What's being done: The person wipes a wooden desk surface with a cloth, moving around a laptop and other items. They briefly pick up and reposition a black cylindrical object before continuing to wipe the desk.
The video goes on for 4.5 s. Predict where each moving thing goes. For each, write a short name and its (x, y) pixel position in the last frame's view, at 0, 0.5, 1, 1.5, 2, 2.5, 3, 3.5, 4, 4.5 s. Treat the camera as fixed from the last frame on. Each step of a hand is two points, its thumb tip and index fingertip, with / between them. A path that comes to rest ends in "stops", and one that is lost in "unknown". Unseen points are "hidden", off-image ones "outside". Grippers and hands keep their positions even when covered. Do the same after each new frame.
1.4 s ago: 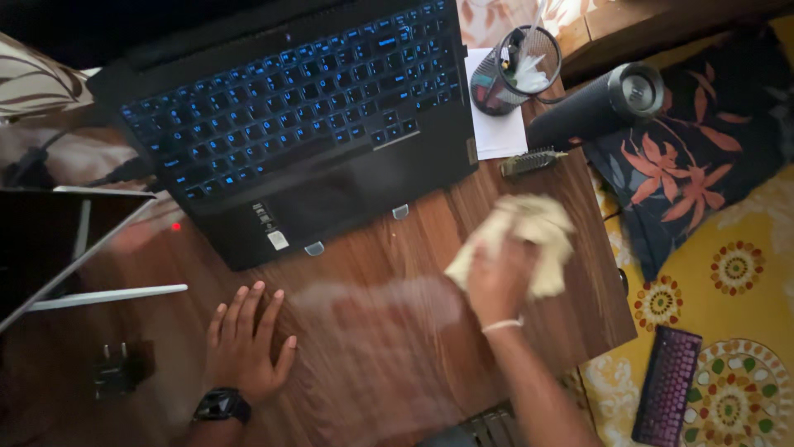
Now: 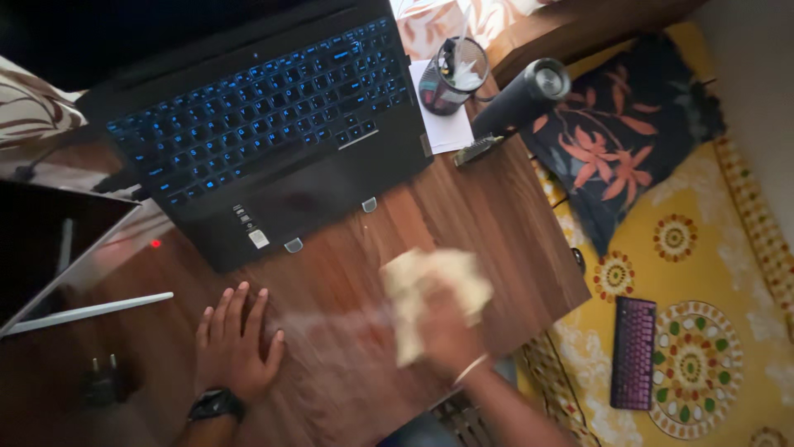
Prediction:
pale yellow cloth: (432, 293) (405, 329) (483, 250) (475, 232) (433, 257) (399, 305) (303, 311) (184, 381) (131, 378) (19, 398)
black plug adapter: (103, 385) (103, 385) (103, 385) (103, 385) (103, 385) (103, 385) (103, 385) (103, 385) (84, 355) (64, 323)
left hand: (279, 334)/(262, 290) (272, 337)/(251, 295) (298, 376)/(259, 319) (378, 366)/(318, 306) (394, 380)/(339, 309) (390, 382)/(342, 310) outside outside outside outside
right hand: (418, 319)/(420, 295) (378, 358)/(391, 318) (453, 271)/(456, 239) (457, 266)/(451, 230) (430, 300)/(418, 267) (413, 350)/(389, 320) (324, 350)/(310, 332) (217, 409)/(166, 387) (167, 427)/(110, 399) (71, 440)/outside

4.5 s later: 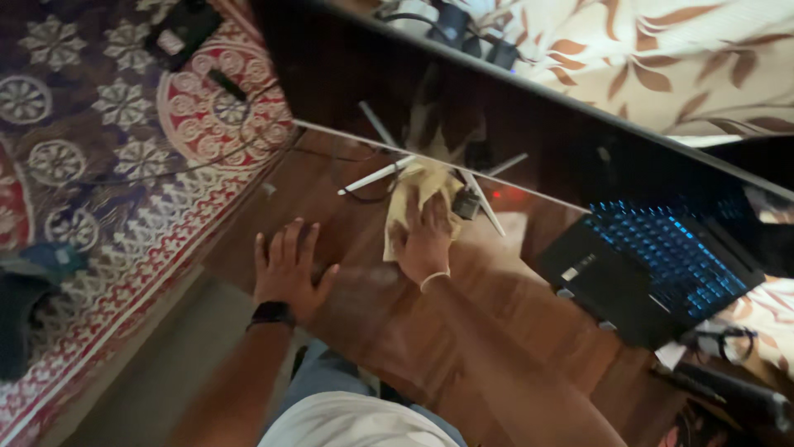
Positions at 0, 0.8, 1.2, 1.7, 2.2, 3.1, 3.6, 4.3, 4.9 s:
pale yellow cloth: (422, 201) (284, 203) (292, 161) (351, 264) (396, 302) (508, 281) (497, 289) (494, 312) (521, 305)
left hand: (335, 267)/(313, 224) (334, 272)/(302, 224) (333, 275)/(303, 226) (334, 277)/(302, 225) (330, 271)/(301, 219) (344, 256)/(325, 208) stops
right hand: (391, 234)/(411, 195) (304, 256)/(277, 215) (298, 206)/(280, 163) (333, 311)/(325, 268) (376, 344)/(392, 294) (479, 278)/(508, 255) (479, 282)/(498, 254) (475, 311)/(489, 280) (489, 303)/(512, 275)

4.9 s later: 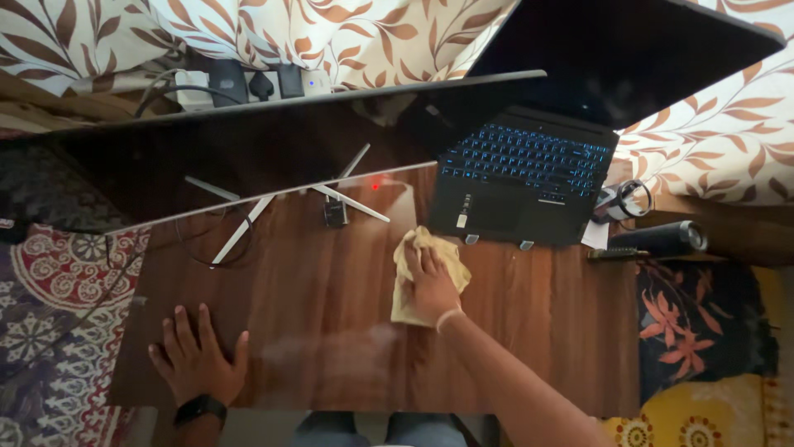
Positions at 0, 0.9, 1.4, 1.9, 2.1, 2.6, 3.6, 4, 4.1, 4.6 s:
pale yellow cloth: (428, 272) (486, 299) (511, 329) (516, 325) (564, 315) (531, 319) (505, 283) (498, 280) (504, 281) (495, 278)
left hand: (243, 335)/(201, 306) (377, 283)/(343, 254) (381, 282)/(348, 252) (379, 289)/(349, 259) (379, 291)/(348, 262) (380, 296)/(350, 266) (379, 287)/(351, 254) stops
right hand: (402, 287)/(408, 251) (464, 303)/(484, 274) (488, 333)/(509, 308) (505, 331)/(502, 312) (538, 315)/(550, 300) (506, 325)/(515, 297) (481, 286)/(488, 266) (475, 276)/(481, 265) (478, 271)/(487, 261) (472, 268)/(479, 254)

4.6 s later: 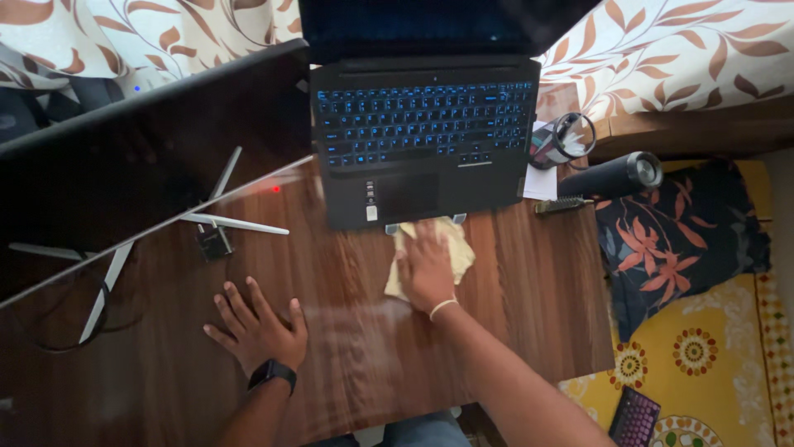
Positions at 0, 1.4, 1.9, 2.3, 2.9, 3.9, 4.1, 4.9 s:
pale yellow cloth: (429, 255) (538, 287) (522, 327) (523, 280) (548, 278) (457, 340) (533, 322) (515, 303)
left hand: (293, 303)/(247, 279) (293, 314)/(247, 289) (299, 324)/(254, 304) (296, 323)/(252, 303) (299, 321)/(257, 306) (298, 322)/(252, 300) (297, 321)/(251, 300) (288, 318)/(243, 296)
right hand: (400, 252)/(408, 231) (502, 296)/(518, 269) (496, 347)/(501, 315) (487, 295)/(501, 263) (511, 294)/(525, 262) (448, 378)/(445, 352) (511, 353)/(503, 317) (484, 333)/(483, 300)

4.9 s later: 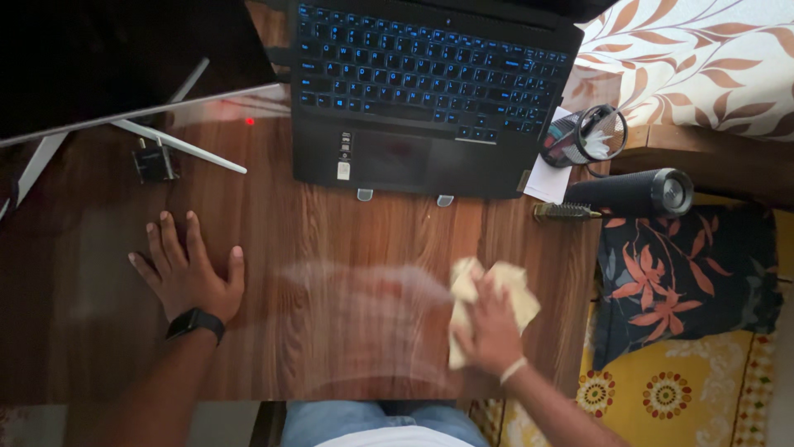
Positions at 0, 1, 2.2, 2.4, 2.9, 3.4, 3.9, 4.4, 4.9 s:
pale yellow cloth: (491, 303) (503, 279) (497, 305) (400, 343) (555, 313) (563, 314) (476, 295) (540, 303) (355, 299)
left hand: (235, 251)/(188, 213) (240, 261)/(192, 223) (247, 261)/(200, 226) (244, 263)/(197, 231) (237, 257)/(191, 222) (231, 243)/(186, 204) (224, 240)/(177, 199) stops
right hand: (448, 324)/(458, 290) (467, 282)/(501, 255) (467, 300)/(506, 285) (373, 371)/(388, 344) (543, 288)/(579, 286) (541, 283)/(597, 285) (424, 283)/(472, 276) (505, 271)/(552, 276) (322, 309)/(360, 281)

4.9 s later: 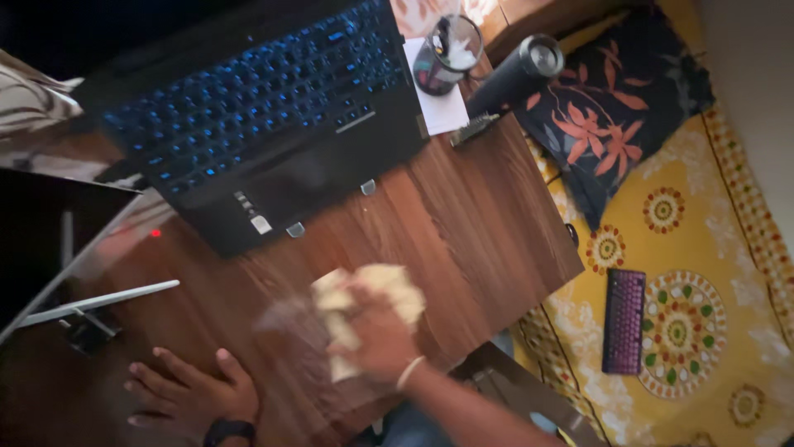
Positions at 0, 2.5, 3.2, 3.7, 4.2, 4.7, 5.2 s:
pale yellow cloth: (366, 310) (517, 228) (516, 221) (509, 212) (510, 214) (501, 221) (471, 241)
small dark brush: (473, 129) (473, 129) (481, 120) (301, 245) (129, 301) stops
right hand: (346, 338)/(360, 294) (471, 254)/(494, 215) (485, 256)/(483, 218) (479, 252)/(479, 210) (481, 252)/(481, 210) (473, 264)/(473, 221) (454, 273)/(455, 234)

